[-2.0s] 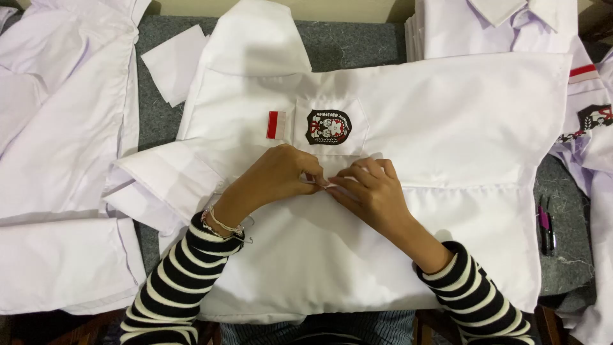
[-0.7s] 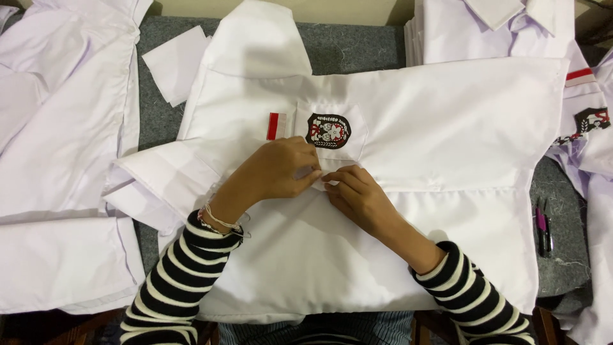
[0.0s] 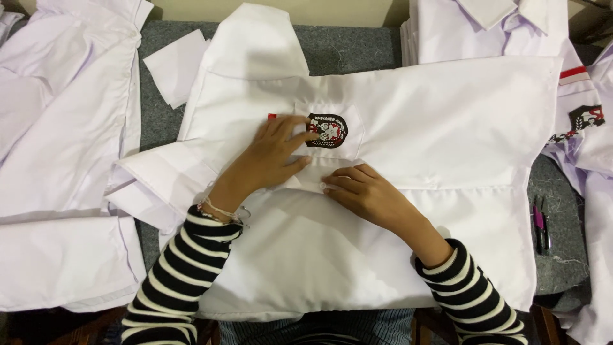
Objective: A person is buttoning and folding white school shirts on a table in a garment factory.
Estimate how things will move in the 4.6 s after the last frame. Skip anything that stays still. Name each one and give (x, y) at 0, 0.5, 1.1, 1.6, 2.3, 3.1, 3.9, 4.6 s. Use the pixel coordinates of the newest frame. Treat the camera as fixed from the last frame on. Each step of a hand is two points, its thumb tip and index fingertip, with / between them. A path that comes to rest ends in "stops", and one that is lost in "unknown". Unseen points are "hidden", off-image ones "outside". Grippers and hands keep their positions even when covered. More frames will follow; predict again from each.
white school shirt with crest and red flag patch: (347, 186) (345, 189) (343, 179) (342, 192) (341, 211) (343, 216) (340, 211) (343, 219)
left hand: (309, 160)/(311, 140) (309, 154)/(310, 127) (140, 208)/(93, 198) (177, 205)/(114, 192) (148, 227)/(106, 206) (158, 267)/(115, 254) (188, 317)/(137, 265) (289, 226)/(300, 200)
right hand: (331, 193)/(329, 191) (395, 148)/(401, 143) (516, 166)/(523, 173) (521, 159)/(528, 181) (503, 171)/(514, 176) (514, 248)/(534, 220) (514, 309)/(521, 305) (364, 242)/(355, 224)

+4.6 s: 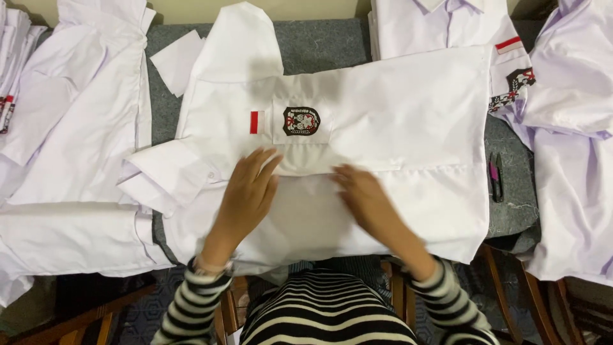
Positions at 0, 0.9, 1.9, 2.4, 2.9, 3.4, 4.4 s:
left hand: (276, 178)/(283, 157) (285, 183)/(267, 146) (287, 181)/(270, 146) (285, 181)/(268, 147) (322, 188)/(326, 171) (343, 172)/(337, 167) (343, 162)/(338, 163)
right hand: (341, 192)/(332, 177) (383, 184)/(388, 158) (428, 180)/(438, 160) (465, 177)/(481, 165) (429, 178)/(436, 167) (351, 179)/(352, 176) (343, 175)/(345, 168)

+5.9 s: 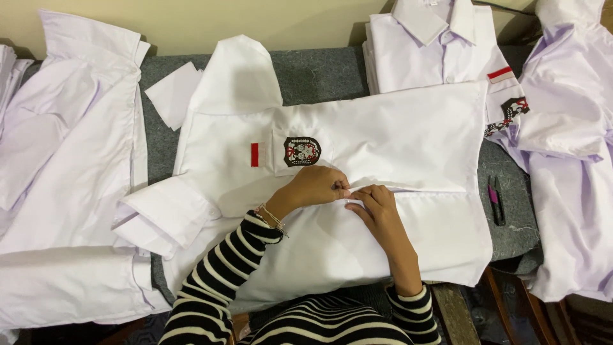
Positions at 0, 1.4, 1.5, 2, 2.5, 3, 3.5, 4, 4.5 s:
left hand: (346, 195)/(345, 193) (347, 203)/(345, 196) (345, 210)/(346, 196) (347, 205)/(343, 195) (338, 197)/(337, 200) (341, 201)/(334, 201) (342, 203)/(336, 199) stops

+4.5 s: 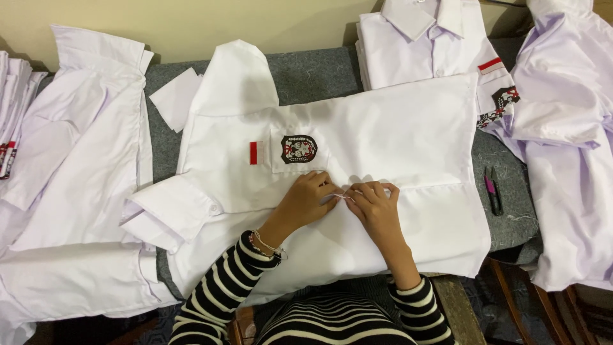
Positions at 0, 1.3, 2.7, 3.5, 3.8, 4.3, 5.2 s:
left hand: (338, 199)/(336, 193) (198, 190)/(195, 188) (207, 188)/(195, 174) (204, 188)/(195, 172) stops
right hand: (346, 198)/(347, 194) (459, 170)/(472, 171) (445, 175)/(465, 183) (466, 167)/(486, 183) (462, 167)/(476, 157) (382, 238)/(381, 205) (409, 226)/(409, 195)

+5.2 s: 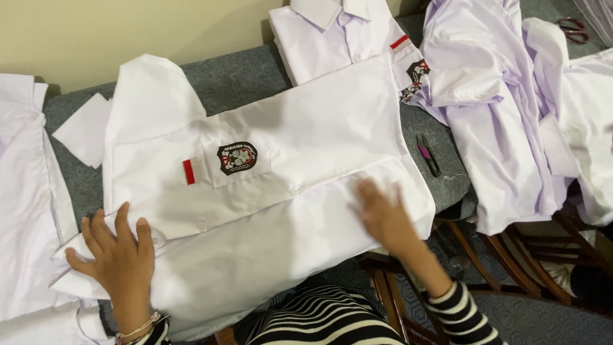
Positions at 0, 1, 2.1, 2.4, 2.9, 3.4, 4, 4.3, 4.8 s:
left hand: (137, 220)/(123, 207) (137, 221)/(123, 209) (137, 220)/(124, 207) (138, 219)/(125, 208) (160, 230)/(152, 197) (326, 191)/(325, 183) (336, 166)/(334, 171) stops
right hand: (359, 209)/(353, 181) (433, 178)/(429, 169) (347, 230)/(328, 217) (366, 222)/(358, 197) (380, 207)/(368, 190) (345, 180)/(345, 175) (340, 179)/(341, 172) stops

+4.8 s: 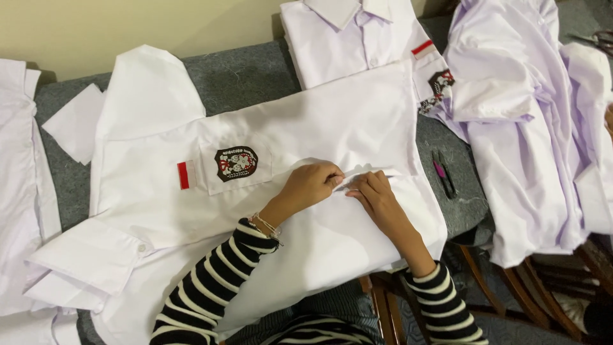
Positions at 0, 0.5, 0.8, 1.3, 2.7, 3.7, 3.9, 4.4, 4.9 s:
left hand: (341, 179)/(340, 180) (342, 181)/(343, 182) (344, 192)/(345, 182) (344, 192)/(346, 188) (344, 197)/(336, 195) (344, 189)/(341, 186) (329, 165)/(331, 159) (274, 189)/(279, 166) (273, 206)/(268, 206)
right hand: (346, 193)/(351, 190) (348, 191)/(351, 189) (350, 189)/(353, 188) (348, 191)/(355, 187) (352, 189)/(351, 189) (354, 187)/(350, 189) (353, 195)/(351, 193) (361, 187)/(355, 195) (359, 187)/(355, 194)

